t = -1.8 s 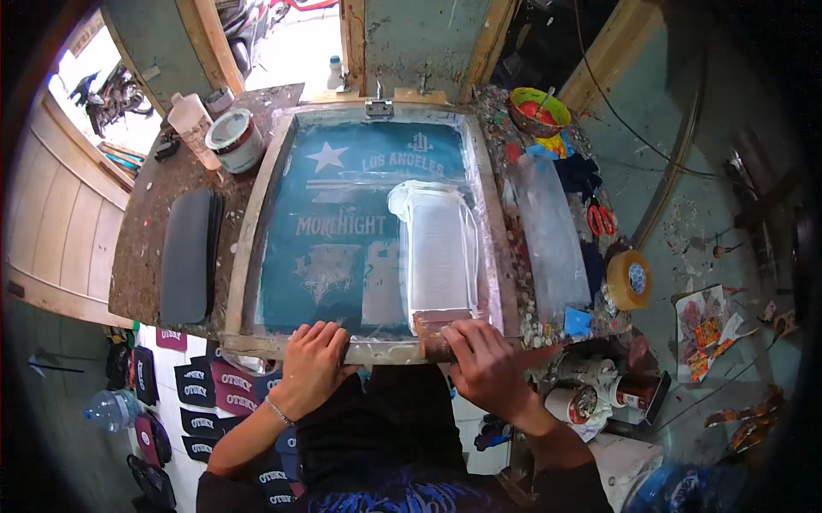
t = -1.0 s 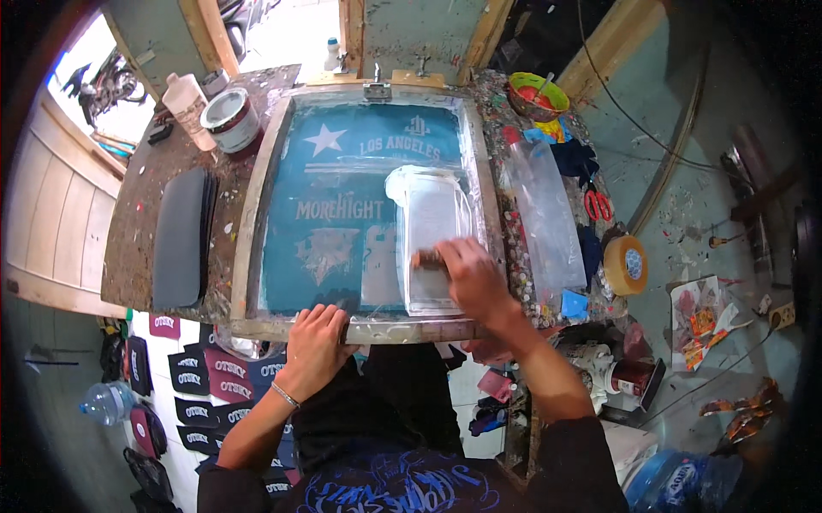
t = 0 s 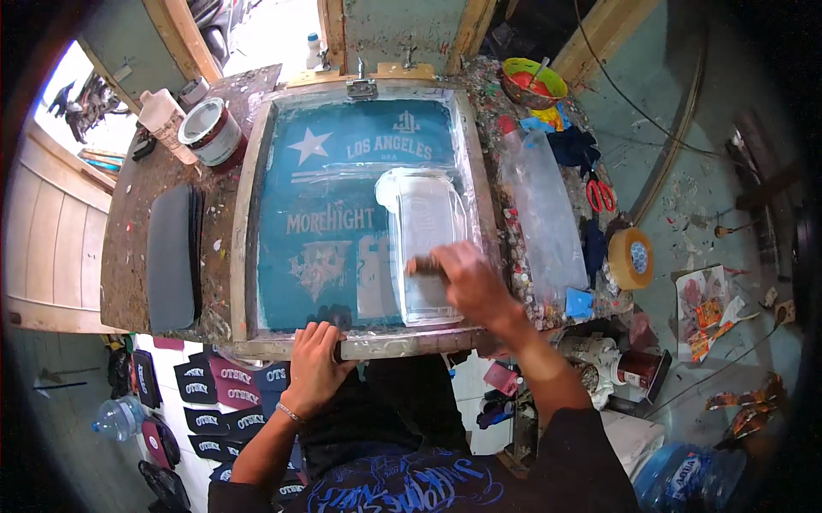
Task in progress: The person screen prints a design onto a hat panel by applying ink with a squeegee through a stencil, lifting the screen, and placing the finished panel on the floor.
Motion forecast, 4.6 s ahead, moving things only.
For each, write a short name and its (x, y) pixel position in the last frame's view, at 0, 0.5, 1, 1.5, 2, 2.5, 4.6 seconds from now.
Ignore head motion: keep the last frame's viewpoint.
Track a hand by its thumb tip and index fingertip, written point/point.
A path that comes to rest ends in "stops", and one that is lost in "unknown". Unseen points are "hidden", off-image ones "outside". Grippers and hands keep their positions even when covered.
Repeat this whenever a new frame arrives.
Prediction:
wooden screen printing frame: (361, 215) (355, 214) (332, 113) (266, 131) (399, 75) hidden (449, 45)
wooden squeegee: (430, 267) (442, 318) (544, 67) (555, 67) hidden hidden hidden
black OTSKY hat panel: hidden hidden (419, 249) (341, 263) (311, 315) (292, 457) hidden
left hand: (355, 360)/(340, 337) (345, 363)/(322, 326) (384, 286)/(383, 260) (297, 327)/(284, 304) (282, 363)/(284, 374) (311, 490)/(309, 488) (245, 357)/(244, 354)
right hand: (453, 265)/(436, 250) (446, 334)/(457, 304) (506, 70)/(553, 72) (536, 63)/(566, 63) (611, 45)/(600, 41) unknown

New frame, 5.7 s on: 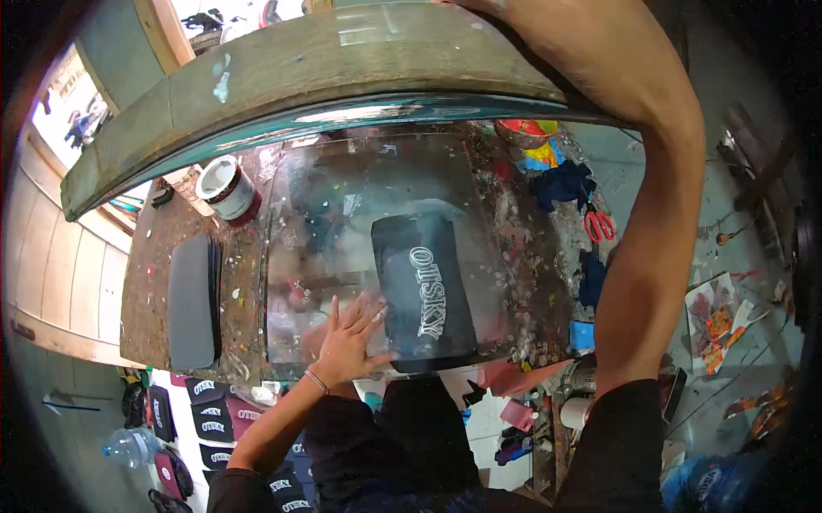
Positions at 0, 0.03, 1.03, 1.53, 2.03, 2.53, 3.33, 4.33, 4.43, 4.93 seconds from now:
wooden screen printing frame: (366, 83) (364, 83) (315, 113) (322, 118) (333, 128) (280, 131) (360, 272) (366, 269) stops
wooden squeegee: hidden hidden hidden hidden hidden hidden (436, 355) (423, 232) (423, 221) (434, 309)
clear plastic OTSKY alignment sheet: (430, 285) (431, 284) hidden hidden (429, 286) (461, 246) (539, 258) stops
right hand: outside/(556, 38) outside/(556, 37) outside/(499, 56) (415, 4)/(498, 62) outside/(503, 40) (389, 28)/(490, 51) (455, 367)/(445, 345) (438, 228)/(427, 218) (438, 220)/(426, 209) (455, 308)/(440, 296)

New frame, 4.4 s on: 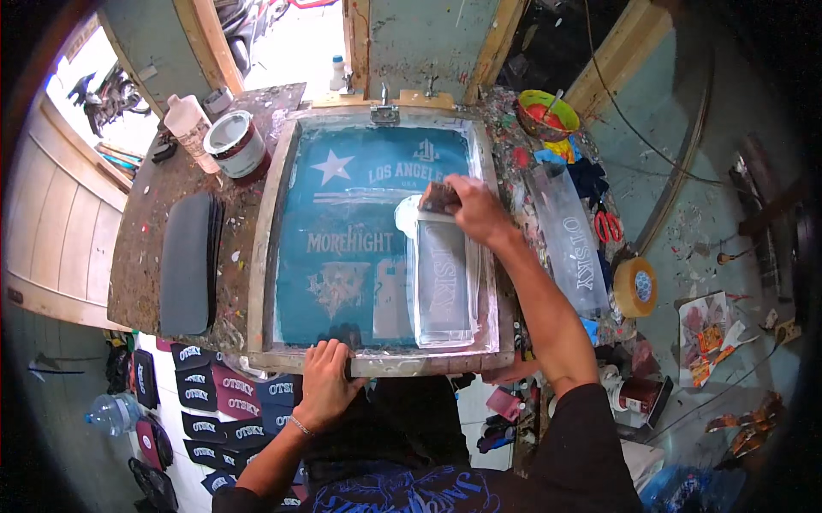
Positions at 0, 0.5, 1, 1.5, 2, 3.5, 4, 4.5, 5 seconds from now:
wooden screen printing frame: (380, 240) (383, 237) (381, 236) (372, 132) (334, 117) hidden (426, 59) (471, 57) (406, 53)
wooden squeegee: (442, 198) (447, 287) (459, 339) (573, 81) (591, 60) hidden hidden hidden hidden
black OTSKY hat panel: (437, 266) (437, 266) (437, 266) (437, 266) (384, 302) (246, 410) (199, 374) (199, 374) hidden
left hand: (366, 375)/(349, 355) (363, 375)/(350, 354) (353, 375)/(333, 345) (419, 317)/(391, 291) (322, 344)/(284, 334) (233, 405)/(239, 414) (274, 371)/(257, 376) (270, 372)/(283, 376) (518, 321)/(522, 280)
right hand: (458, 198)/(446, 185) (468, 288)/(454, 274) (452, 360)/(471, 327) (549, 79)/(579, 85) (581, 51)/(593, 69) unknown

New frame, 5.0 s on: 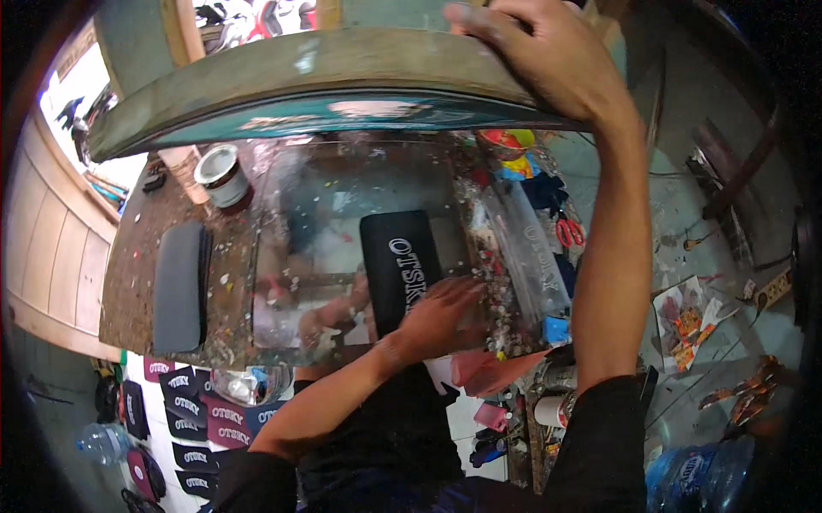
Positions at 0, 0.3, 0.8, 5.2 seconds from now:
wooden screen printing frame: (360, 96) (386, 93) (365, 92) (329, 145)
clear plastic OTSKY alignment sheet: (527, 254) (512, 246) (411, 273) (473, 241)
left hand: (482, 324)/(483, 286) (531, 315)/(527, 285) (379, 340)/(364, 292) (530, 291)/(518, 247)
right hand: (464, 10)/(514, 45) (452, 14)/(520, 61) (454, 16)/(522, 72) (456, 79)/(485, 104)

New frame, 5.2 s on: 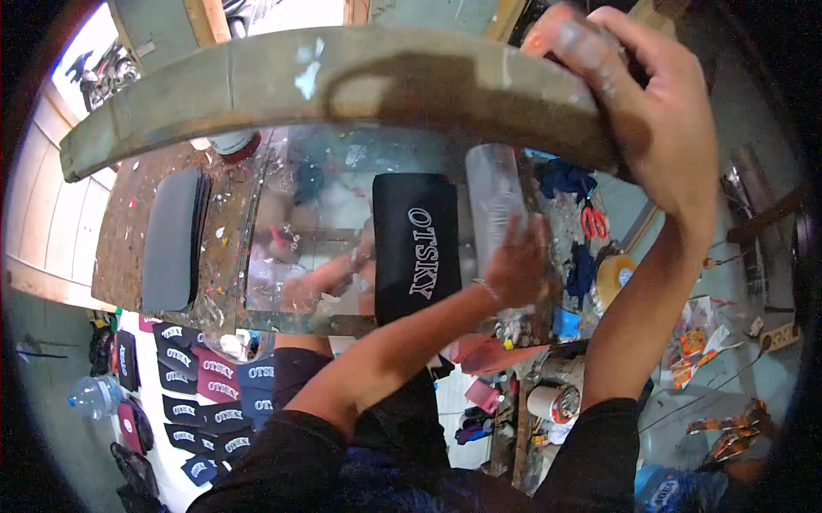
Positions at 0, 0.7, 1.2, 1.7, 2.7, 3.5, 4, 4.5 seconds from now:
wooden screen printing frame: (353, 83) (361, 222) (358, 221) (366, 221) (366, 221) (368, 218) (371, 166) (314, 127)
wooden squeegee: (565, 36) (432, 325) (431, 312) (428, 198) (432, 183) (426, 317) (516, 207) (558, 80)
black OTSKY hat panel: (417, 249) (417, 249) (417, 249) (417, 249) (417, 249) (417, 249) (417, 249) (352, 286)
clear plastic OTSKY alignment sheet: (498, 215) (475, 246) stops
left hand: (553, 279)/(546, 229) (334, 355)/(319, 329) (341, 354)/(324, 330) (340, 355)/(329, 334) (340, 358)/(327, 335) (339, 354)/(327, 329) (318, 359)/(270, 266) (313, 343)/(306, 315)
right hand: (544, 21)/(564, 64) (445, 346)/(443, 315) (457, 313)/(438, 292) (444, 201)/(431, 186) (446, 187)/(435, 172) (445, 324)/(436, 309) (482, 215)/(536, 196) (535, 62)/(560, 83)

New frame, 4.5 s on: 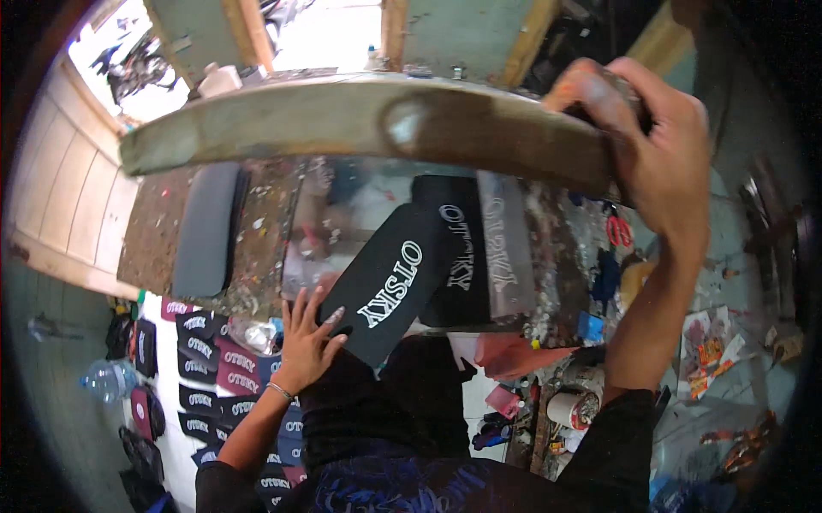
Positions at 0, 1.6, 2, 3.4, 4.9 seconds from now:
wooden screen printing frame: (379, 122) (445, 66) (482, 51) (395, 55) (474, 94)
wooden squeegee: (597, 96) hidden hidden (602, 34) (608, 69)
black OTSKY hat panel: (387, 283) (284, 395) (269, 373) hidden hidden
left hand: (344, 336)/(339, 309) (284, 421)/(284, 417) (270, 406)/(274, 410) (478, 317)/(481, 278) unknown
right hand: (580, 79)/(598, 98) (642, 80)/(668, 109) (647, 116)/(665, 124) (588, 14)/(602, 44) (572, 38)/(608, 88)

